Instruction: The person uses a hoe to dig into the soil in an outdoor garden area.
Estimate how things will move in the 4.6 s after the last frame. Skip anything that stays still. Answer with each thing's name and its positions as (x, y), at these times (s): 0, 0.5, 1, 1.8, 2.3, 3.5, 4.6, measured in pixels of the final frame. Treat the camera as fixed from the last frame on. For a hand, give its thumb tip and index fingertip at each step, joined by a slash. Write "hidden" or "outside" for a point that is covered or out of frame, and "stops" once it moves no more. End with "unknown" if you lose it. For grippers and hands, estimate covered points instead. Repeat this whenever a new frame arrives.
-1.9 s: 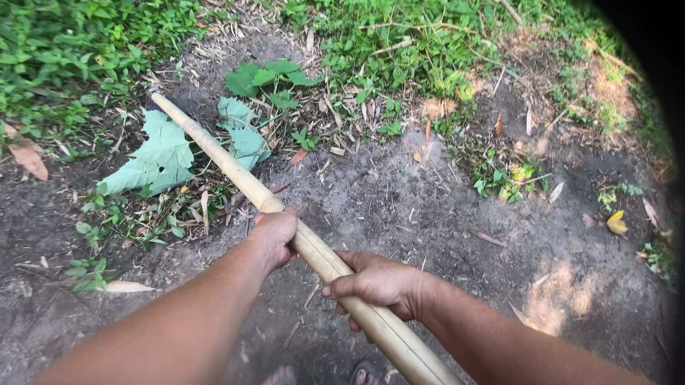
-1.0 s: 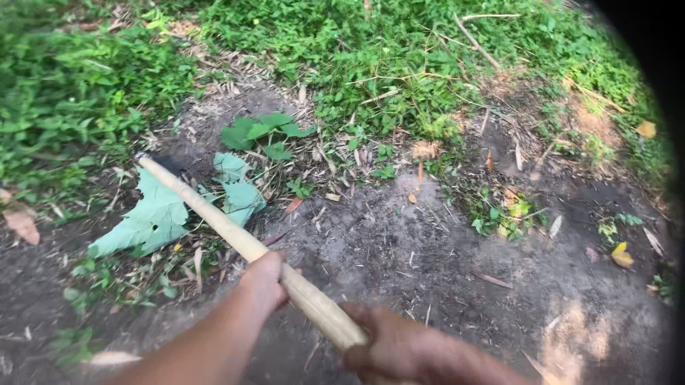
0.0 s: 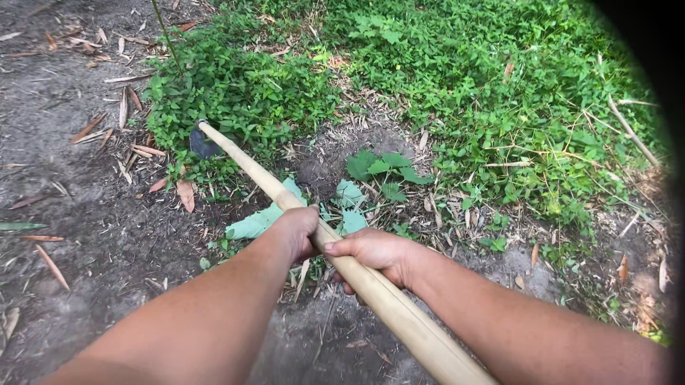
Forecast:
hoe with bamboo handle: (291, 203) (297, 215) (298, 214) (287, 116) (311, 216) (268, 195) (302, 207)
left hand: (317, 206)/(325, 223) (319, 212)/(316, 220) (321, 218)/(299, 223) (307, 109)/(310, 122) (327, 211)/(336, 222) (302, 194)/(311, 206) (325, 204)/(346, 221)
right hand: (327, 247)/(331, 260) (344, 265)/(338, 271) (346, 283)/(346, 279) (352, 222)/(350, 185) (378, 295)/(370, 287) (295, 243)/(296, 245) (340, 293)/(345, 255)

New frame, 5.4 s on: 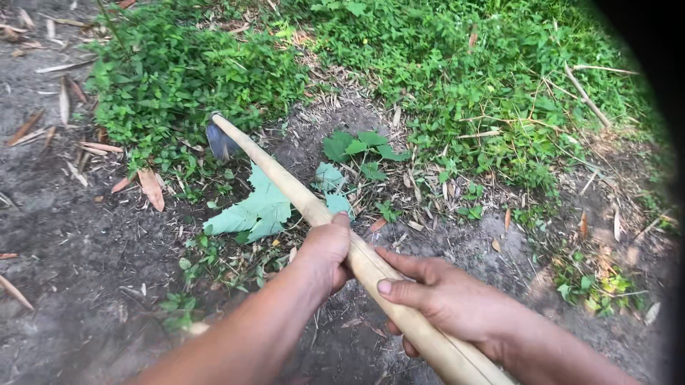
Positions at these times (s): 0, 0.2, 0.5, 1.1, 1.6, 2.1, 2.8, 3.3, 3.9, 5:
hoe with bamboo handle: (319, 216) (318, 183) (302, 82) (319, 206) (268, 79) (323, 202) (280, 199) (297, 143) (277, 211) (202, 163)
left hand: (343, 213)/(351, 226) (338, 175)/(350, 191) (323, 81)/(330, 103) (342, 205)/(341, 211) (286, 78)/(298, 96) (342, 195)/(350, 206) (300, 193)/(315, 207) (319, 133)/(329, 150) (294, 210)/(307, 224) (228, 155)/(246, 170)
right hand: (376, 284)/(370, 254) (378, 261)/(368, 220) (358, 153)/(347, 134) (398, 311)/(381, 266) (328, 158)/(322, 139) (407, 300)/(390, 260) (337, 255)/(329, 246) (381, 231)/(361, 198) (346, 277)/(332, 262) (230, 246)/(235, 223)

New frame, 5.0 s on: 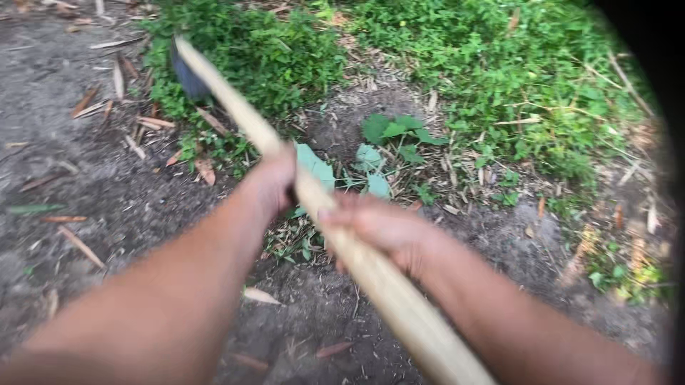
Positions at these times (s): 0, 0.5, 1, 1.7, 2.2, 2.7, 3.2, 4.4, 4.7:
hoe with bamboo handle: (273, 148) (292, 214) (262, 144) (307, 127) (303, 227) (313, 177) (313, 220) (281, 237) (260, 242)
left hand: (287, 143)/(299, 158) (313, 203)/(322, 214) (290, 142)/(300, 157) (335, 120)/(337, 132) (328, 226)/(335, 237) (336, 172)/(342, 186) (331, 217)/(337, 231) (309, 232)/(313, 244) (294, 232)/(296, 241)
right hand: (316, 216)/(308, 200) (369, 318)/(354, 271) (318, 220)/(313, 225) (384, 234)/(375, 209) (362, 316)/(367, 298) (380, 280)/(374, 242) (367, 285)/(364, 285) (317, 346)/(321, 332) outside/(293, 330)

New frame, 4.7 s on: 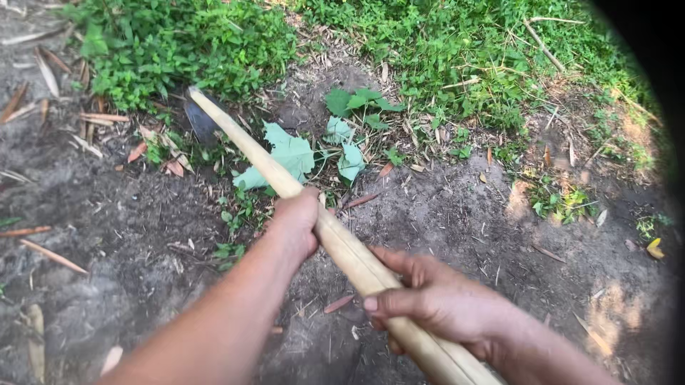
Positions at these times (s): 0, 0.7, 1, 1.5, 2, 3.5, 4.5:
hoe with bamboo handle: (293, 192) (242, 142) (299, 212) (264, 87) (331, 230) (338, 95) (366, 153)
left hand: (314, 185)/(312, 195) (259, 122)/(263, 136) (318, 207)/(306, 220) (286, 78)/(283, 97) (350, 226)/(343, 237) (354, 95)/(349, 111) (388, 154)/(374, 163)
right hand: (365, 303)/(349, 261) (299, 209)/(301, 218) (390, 306)/(391, 279) (348, 192)/(332, 175) (421, 338)/(409, 307) (400, 178)/(386, 176) (459, 293)/(443, 266)

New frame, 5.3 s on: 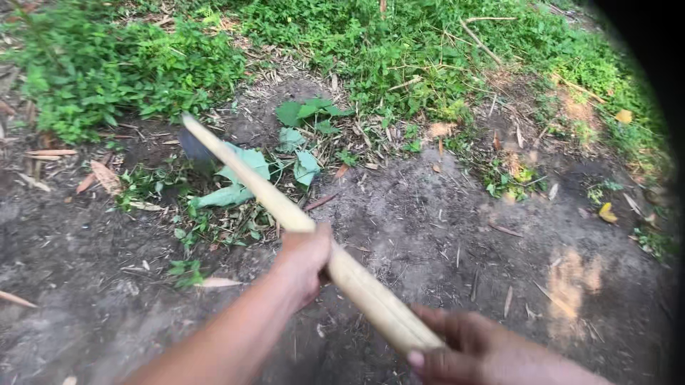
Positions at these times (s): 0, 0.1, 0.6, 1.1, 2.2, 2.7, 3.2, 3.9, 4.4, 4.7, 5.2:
hoe with bamboo handle: (299, 225) (286, 184) (231, 79) (282, 209) (263, 225) (267, 204) (301, 223) (301, 242) (269, 210) (258, 191) (264, 192)
left hand: (327, 224)/(327, 238) (315, 181)/(312, 196) (253, 95)/(246, 105) (308, 206)/(306, 219) (289, 219)/(278, 233) (292, 201)/(293, 213) (328, 220)/(313, 229) (329, 238)/(296, 247) (297, 208)/(296, 220) (287, 190)/(295, 203) (287, 187)/(296, 204)
right hand: (410, 358)/(403, 329) (400, 322)/(386, 284) (299, 172)/(297, 181) (381, 319)/(394, 307) (374, 324)/(379, 300) (355, 276)/(357, 273) unknown

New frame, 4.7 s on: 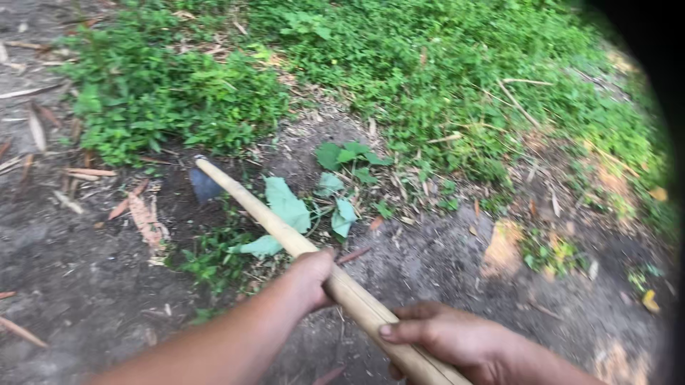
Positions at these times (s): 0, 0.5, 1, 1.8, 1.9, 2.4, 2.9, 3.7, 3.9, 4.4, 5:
hoe with bamboo handle: (305, 251) (309, 251) (304, 258) (279, 70) (271, 61) (291, 183) (280, 54) (292, 160) (279, 80) (268, 191) (274, 103)
left hand: (330, 249)/(335, 262) (332, 247)/(337, 265) (324, 257)/(331, 269) (299, 78)/(294, 90) (294, 71)/(284, 79) (310, 187)/(296, 196) (303, 63)/(284, 65) (313, 165)/(294, 170) (298, 88)/(277, 92) (291, 191)/(274, 199) (296, 112)/(274, 116)
right hand: (384, 332)/(386, 333) (362, 301)/(367, 309) (365, 317)/(360, 321) (344, 159)/(337, 173) (327, 140)/(325, 163) (345, 250)/(360, 261) (318, 123)/(320, 139) (335, 226)/(357, 237) (318, 148)/(328, 160) (306, 233)/(317, 252) (322, 171)/(331, 186)

